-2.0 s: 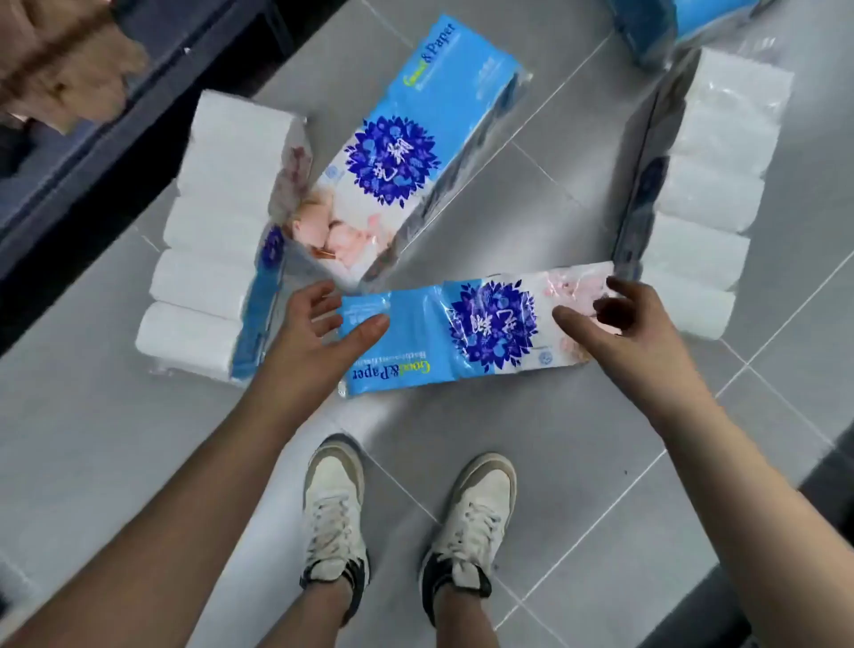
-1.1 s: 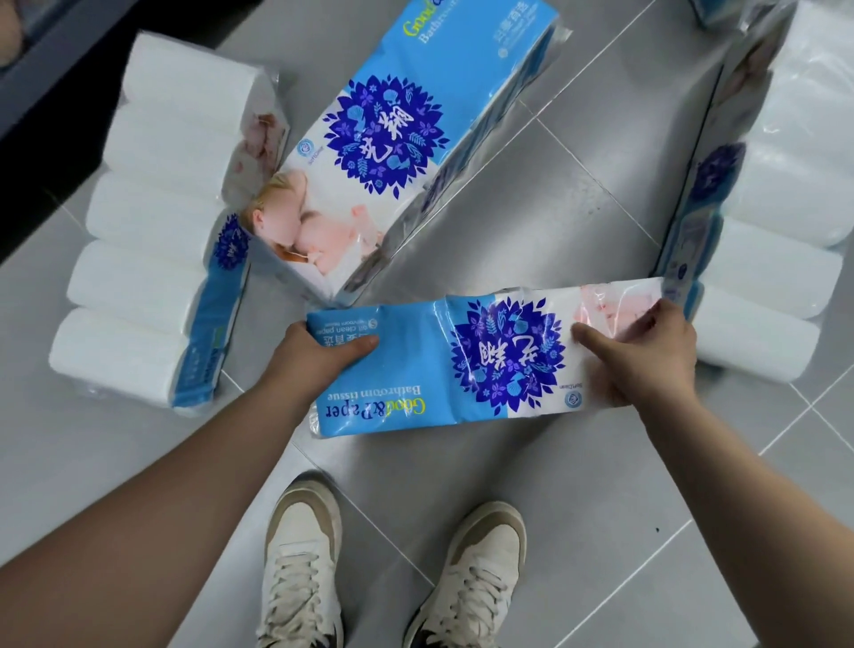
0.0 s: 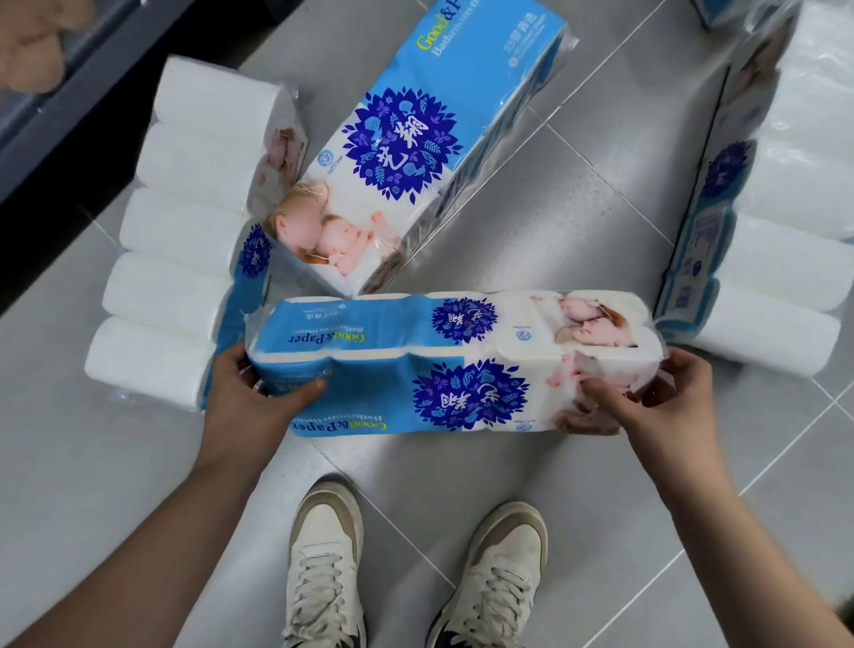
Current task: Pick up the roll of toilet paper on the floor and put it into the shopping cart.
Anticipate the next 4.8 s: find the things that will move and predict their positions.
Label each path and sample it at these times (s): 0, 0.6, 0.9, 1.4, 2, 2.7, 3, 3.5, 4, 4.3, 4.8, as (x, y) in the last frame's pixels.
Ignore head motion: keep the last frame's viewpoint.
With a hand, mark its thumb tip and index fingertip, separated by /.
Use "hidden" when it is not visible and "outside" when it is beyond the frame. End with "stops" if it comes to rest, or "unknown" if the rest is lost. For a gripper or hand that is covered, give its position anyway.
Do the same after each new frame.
blue and white toilet paper pack: (456, 363) (453, 380) (449, 378) (450, 360) hidden hidden hidden hidden hidden hidden hidden
left hand: (323, 386)/(273, 345) (325, 414)/(250, 319) (339, 410)/(312, 304) (301, 414)/(278, 295) unknown
right hand: (593, 389)/(646, 356) (572, 444)/(646, 362) (561, 426)/(600, 333) (592, 414)/(628, 312) unknown

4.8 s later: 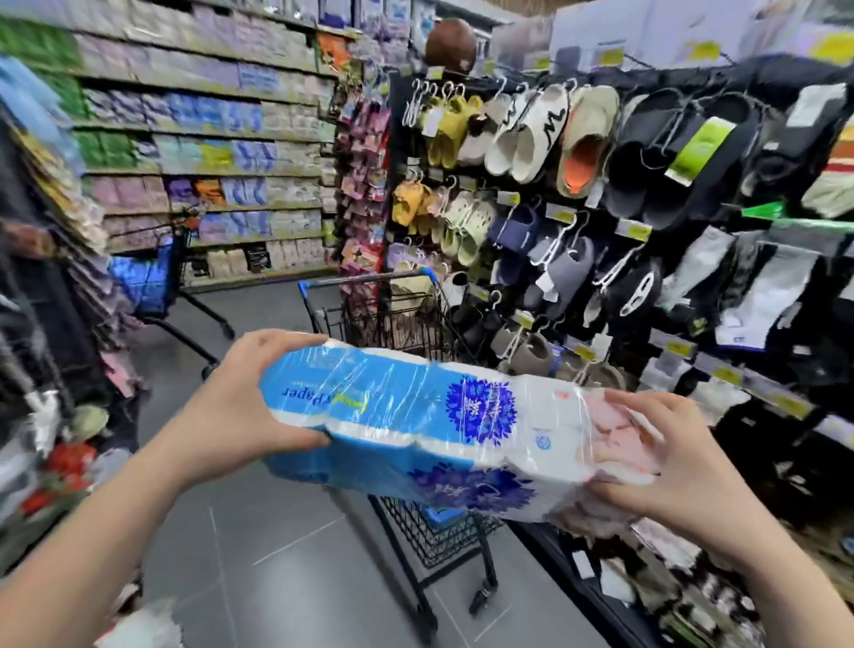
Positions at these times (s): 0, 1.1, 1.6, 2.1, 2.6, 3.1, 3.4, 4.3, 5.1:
blue and white toilet paper pack: (460, 430) (394, 260) (415, 282) (421, 340) (416, 404) (406, 437) (404, 444) (442, 457) (442, 457)
left hand: (323, 449)/(332, 351) (328, 282)/(334, 246) (371, 287)/(388, 261) (387, 326)/(411, 308) (379, 383)/(404, 370) (371, 412)/(396, 397) (370, 420)/(397, 404) (412, 380)/(430, 366) (457, 219)/(482, 194)
right hand: (592, 499)/(597, 403) (451, 313)/(461, 273) (454, 323)/(476, 299) (432, 366)/(472, 360) (419, 432)/(463, 429) (411, 467)/(457, 464) (412, 476)/(456, 471) (446, 404)/(470, 402) (472, 220)/(498, 208)

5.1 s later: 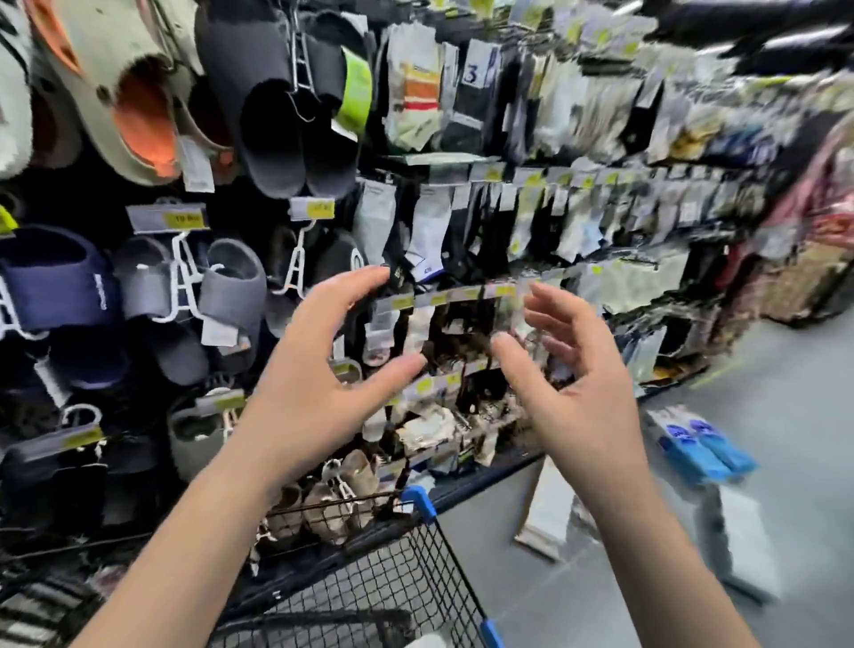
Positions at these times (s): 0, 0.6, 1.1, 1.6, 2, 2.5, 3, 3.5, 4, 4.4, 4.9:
left hand: (416, 360)/(390, 271) outside/(846, 326) outside outside (807, 263)/(792, 246) (720, 250)/(702, 237) (687, 256)/(667, 248) (656, 291)/(636, 290) (590, 388)/(572, 392) (573, 453)/(558, 461) (559, 490)/(547, 497)
right hand: (501, 340)/(530, 288) outside outside outside outside (739, 249)/(733, 239) (699, 255)/(684, 247) (657, 281)/(640, 275) (602, 365)/(590, 367) (577, 435)/(574, 431) (570, 457)/(566, 454)

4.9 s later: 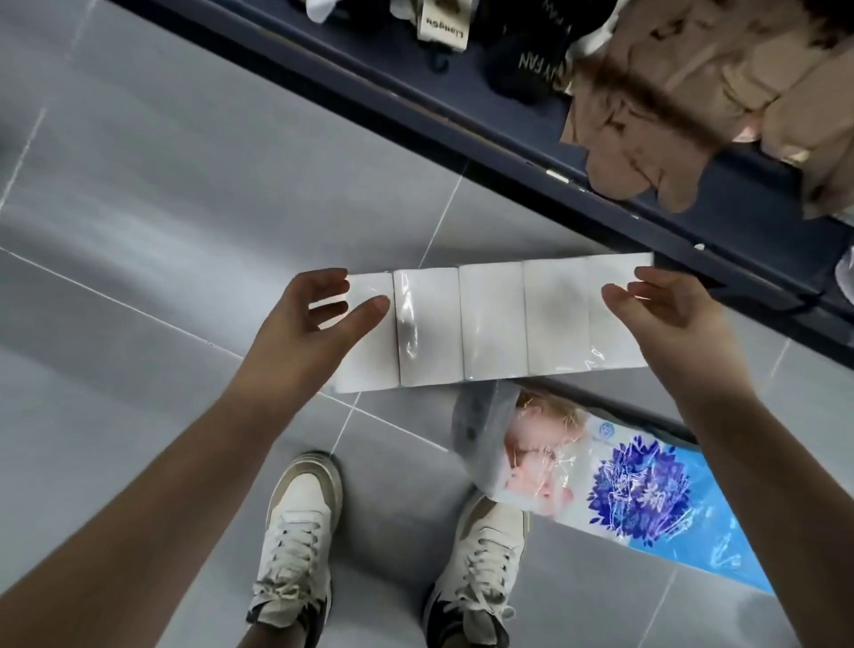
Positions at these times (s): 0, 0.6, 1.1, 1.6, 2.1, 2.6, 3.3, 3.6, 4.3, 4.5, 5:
blue and white toilet paper pack: (491, 322) (490, 324) (435, 321) (423, 317) (401, 276) (391, 292) (396, 301) (381, 292) hidden hidden hidden
left hand: (381, 295)/(350, 266) (368, 311)/(321, 290) (332, 296)/(278, 278) (310, 287)/(275, 272) (273, 274)/(220, 244) (281, 329)/(201, 275) (279, 338)/(252, 242) (238, 344)/(207, 235) unknown
right hand: (608, 289)/(629, 275) (590, 292)/(618, 304) (546, 304)/(582, 297) (530, 276)/(554, 275) (520, 271)/(561, 244) (511, 344)/(575, 272) (496, 344)/(517, 252) (504, 347)/(524, 238) unknown

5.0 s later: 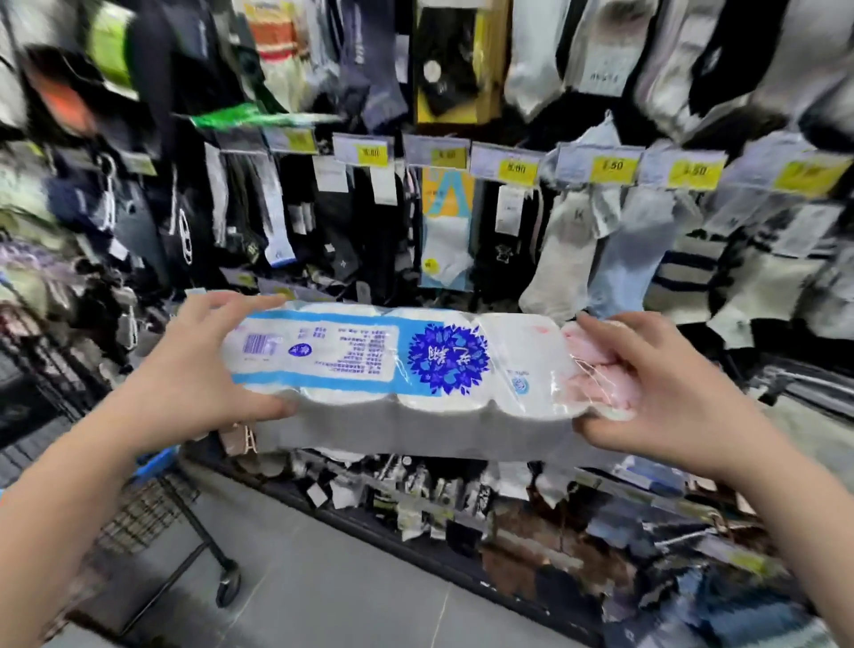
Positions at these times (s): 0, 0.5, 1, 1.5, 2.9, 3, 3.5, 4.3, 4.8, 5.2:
blue and white toilet paper pack: (430, 374) (375, 357) (245, 433) outside outside outside outside outside outside outside
left hand: (298, 415)/(290, 301) (240, 412)/(232, 298) (58, 561)/(8, 419) outside outside outside outside outside outside outside/(21, 392)
right hand: (589, 428)/(579, 324) (544, 402)/(528, 297) (418, 417)/(381, 321) (142, 490)/(68, 386) outside outside outside outside outside/(47, 401) (16, 477)/(84, 434)

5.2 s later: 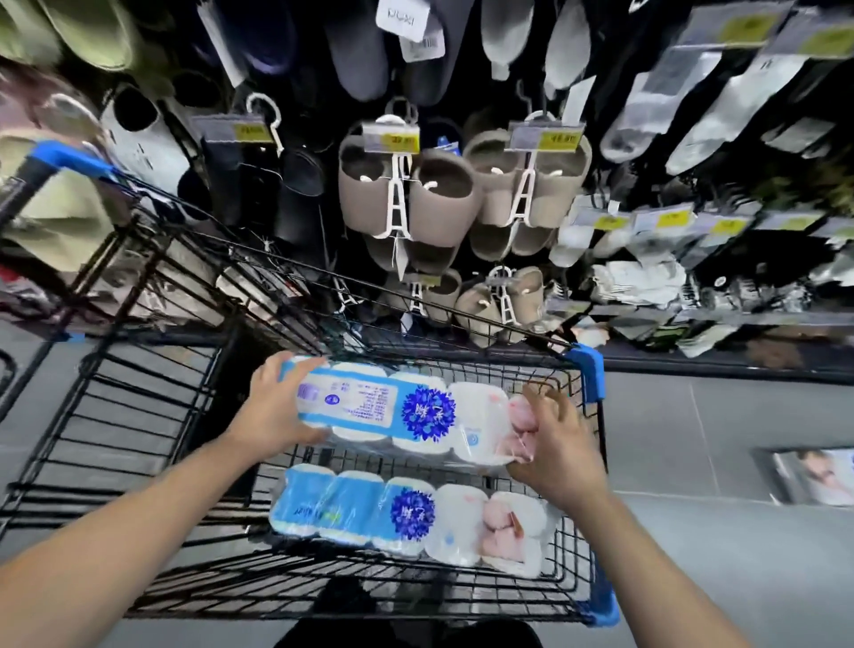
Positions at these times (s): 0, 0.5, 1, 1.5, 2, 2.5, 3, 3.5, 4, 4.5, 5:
blue and white toilet paper pack: (416, 415) (400, 438) (397, 438) (408, 450) (408, 450) (408, 450) hidden hidden hidden hidden hidden
left hand: (331, 438)/(321, 359) (335, 463)/(323, 388) (342, 467)/(343, 410) (354, 444)/(357, 384) (411, 306)/(405, 206) unknown
right hand: (498, 469)/(527, 384) (474, 483)/(498, 410) (473, 478)/(494, 415) (475, 438)/(501, 385) (546, 332)/(600, 258) unknown

